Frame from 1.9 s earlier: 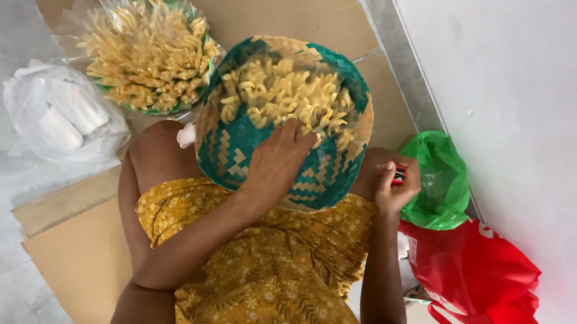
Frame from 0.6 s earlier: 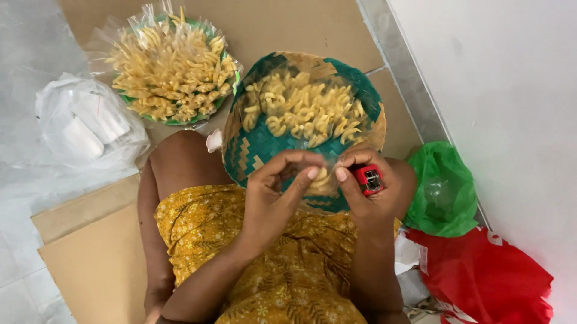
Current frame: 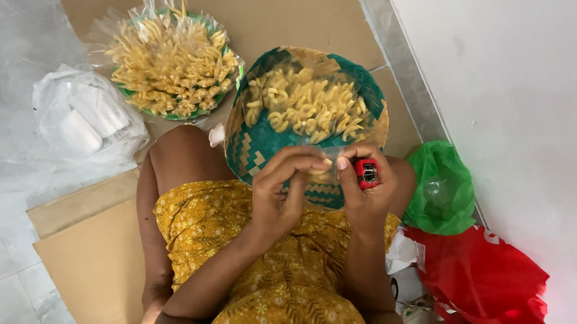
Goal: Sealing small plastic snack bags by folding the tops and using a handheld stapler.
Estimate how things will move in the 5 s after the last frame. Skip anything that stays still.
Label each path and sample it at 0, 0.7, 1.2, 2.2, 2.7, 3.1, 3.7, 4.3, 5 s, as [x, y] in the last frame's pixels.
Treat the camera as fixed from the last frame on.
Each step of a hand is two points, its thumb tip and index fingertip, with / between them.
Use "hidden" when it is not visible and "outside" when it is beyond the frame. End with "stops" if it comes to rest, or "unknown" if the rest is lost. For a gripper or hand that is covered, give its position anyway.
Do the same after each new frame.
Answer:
red handheld stapler: [367, 174] [438, 190] [414, 182] [409, 170] [399, 181] [391, 180] [390, 185] [435, 171] [414, 172]
small clear bag of yellow snacks: [325, 169] [340, 179] [343, 185] [346, 179] [343, 185] [338, 187] [345, 191] [295, 151] [139, 105]
left hand: [308, 160]/[324, 160] [335, 186]/[331, 179] [341, 195]/[341, 186] [338, 191]/[339, 181] [340, 194]/[344, 183] [339, 195]/[342, 183] [340, 202]/[346, 189] [294, 158]/[290, 149] [145, 110]/[99, 97]
right hand: [341, 155]/[343, 159] [511, 246]/[453, 168] [477, 204]/[419, 162] [470, 187]/[421, 151] [440, 202]/[413, 166] [430, 183]/[402, 166] [442, 178]/[403, 173] [499, 186]/[444, 160] [443, 159]/[421, 159]

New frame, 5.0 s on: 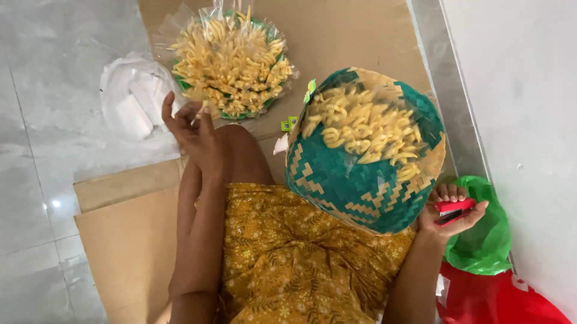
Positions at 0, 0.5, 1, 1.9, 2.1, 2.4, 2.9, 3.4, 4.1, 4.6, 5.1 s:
red handheld stapler: [453, 211] [454, 210] [453, 209] [453, 208] [451, 206] [448, 208] [447, 207] [441, 206] [426, 215] [415, 211] [413, 210]
small clear bag of yellow snacks: [204, 106] [259, 93] [246, 86] hidden hidden hidden hidden hidden hidden hidden hidden
small clear bag of yellow snacks: hidden hidden hidden hidden hidden hidden [311, 115] [335, 159] [378, 212] [365, 203] [367, 210]
left hand: [207, 111]/[171, 94] [264, 93]/[262, 88] [263, 88]/[263, 87] [259, 92]/[258, 92] [256, 93]/[263, 91] [246, 87]/[246, 82] [310, 120]/[305, 111] [320, 149]/[324, 145] [370, 199]/[388, 190] [356, 186]/[363, 188] [354, 193]/[381, 194]
right hand: [488, 203]/[464, 199] [487, 203]/[464, 200] [486, 201]/[463, 198] [486, 200]/[462, 199] [486, 198]/[461, 198] [481, 201]/[457, 199] [481, 199]/[458, 198] [475, 197]/[456, 196] [384, 203]/[393, 202] [386, 191]/[389, 195] [383, 190]/[386, 196]

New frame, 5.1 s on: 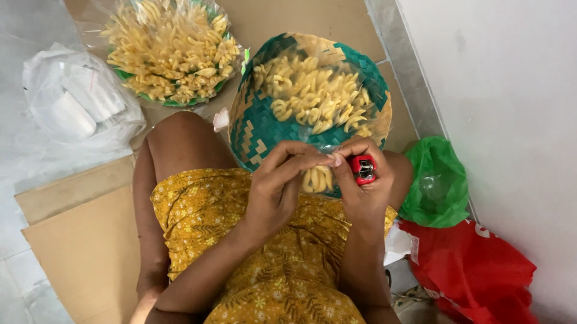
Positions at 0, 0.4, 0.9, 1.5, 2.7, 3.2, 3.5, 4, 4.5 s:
red handheld stapler: [364, 169] [373, 171] [431, 189] [413, 193] [414, 202] [397, 208] [398, 207] [391, 195] [452, 173]
small clear bag of yellow snacks: [318, 175] [328, 162] [342, 181] [345, 191] [344, 184] [334, 176] [337, 178] [340, 178] [317, 165]
left hand: [302, 159]/[326, 155] [317, 164]/[321, 152] [332, 197]/[337, 188] [338, 212]/[344, 201] [335, 203]/[342, 191] [337, 206]/[343, 196] [338, 205]/[343, 198] [338, 207]/[344, 196] [311, 175]/[314, 163]
right hand: [334, 153]/[338, 159] [355, 152]/[346, 163] [507, 254]/[441, 176] [493, 233]/[425, 175] [483, 267]/[435, 194] [448, 266]/[410, 205] [456, 255]/[408, 201] [434, 225]/[395, 183] [520, 197]/[464, 163]

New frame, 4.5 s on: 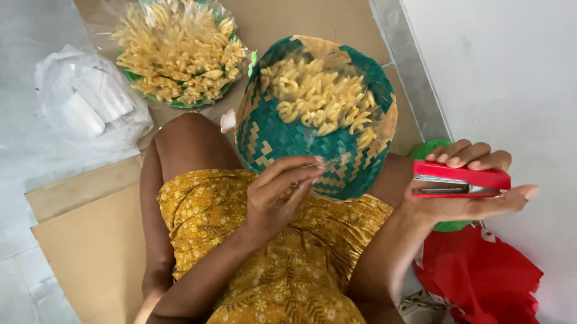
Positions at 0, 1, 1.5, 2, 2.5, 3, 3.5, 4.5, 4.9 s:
red handheld stapler: [461, 180] [419, 173] [420, 171] [416, 172] stops
small clear bag of yellow snacks: [325, 169] [176, 105] [210, 71] [194, 69] hidden hidden hidden hidden hidden
small clear bag of yellow snacks: hidden hidden hidden hidden hidden hidden [291, 116] [305, 148] [314, 158]
left hand: [317, 179]/[321, 168] [166, 106]/[160, 96] [208, 76]/[204, 59] [208, 74]/[209, 71] [209, 72]/[209, 72] [169, 63]/[156, 44] [301, 134]/[295, 115] [289, 134]/[305, 121] [296, 142]/[311, 146]
right hand: [531, 206]/[474, 170] [449, 161]/[430, 161] [447, 158]/[429, 160] [444, 159]/[424, 160] [447, 157]/[423, 159] [444, 157]/[423, 160] stops

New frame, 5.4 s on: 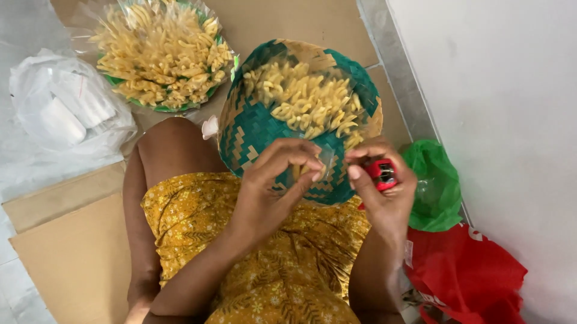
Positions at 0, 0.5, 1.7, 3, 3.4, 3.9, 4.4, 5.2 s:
red handheld stapler: [381, 175] [350, 173] [378, 180] [394, 190] [403, 190] [424, 194] [382, 200] [387, 202]
small clear bag of yellow snacks: [312, 167] [303, 175] [318, 174] [337, 189] [345, 190] [342, 178] [328, 183] [343, 184]
left hand: [315, 168]/[322, 160] [294, 159]/[300, 154] [313, 180]/[314, 168] [332, 212]/[337, 197] [332, 210]/[340, 198] [325, 195]/[335, 187] [329, 205]/[333, 194] [336, 208]/[343, 195]
right hand: [350, 163]/[355, 155] [319, 161]/[325, 163] [430, 172]/[387, 163] [453, 215]/[405, 175] [454, 176]/[418, 174] [486, 251]/[440, 180] [424, 229]/[400, 191] [432, 199]/[405, 194]

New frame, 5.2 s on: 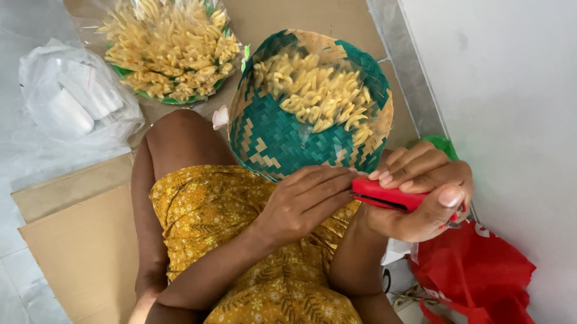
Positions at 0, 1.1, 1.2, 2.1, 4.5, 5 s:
red handheld stapler: [401, 197] [416, 170] [416, 169] [420, 172] [403, 163] [406, 166]
small clear bag of yellow snacks: [353, 178] [135, 93] [142, 91] [172, 58] hidden hidden
left hand: [346, 203]/[354, 190] [131, 93]/[88, 77] [137, 93]/[106, 77] [172, 54]/[171, 40] unknown
right hand: [449, 194]/[420, 189] [444, 158]/[425, 159] [444, 158]/[426, 158] [445, 160]/[428, 161] [433, 151]/[414, 153] [434, 153]/[416, 157]

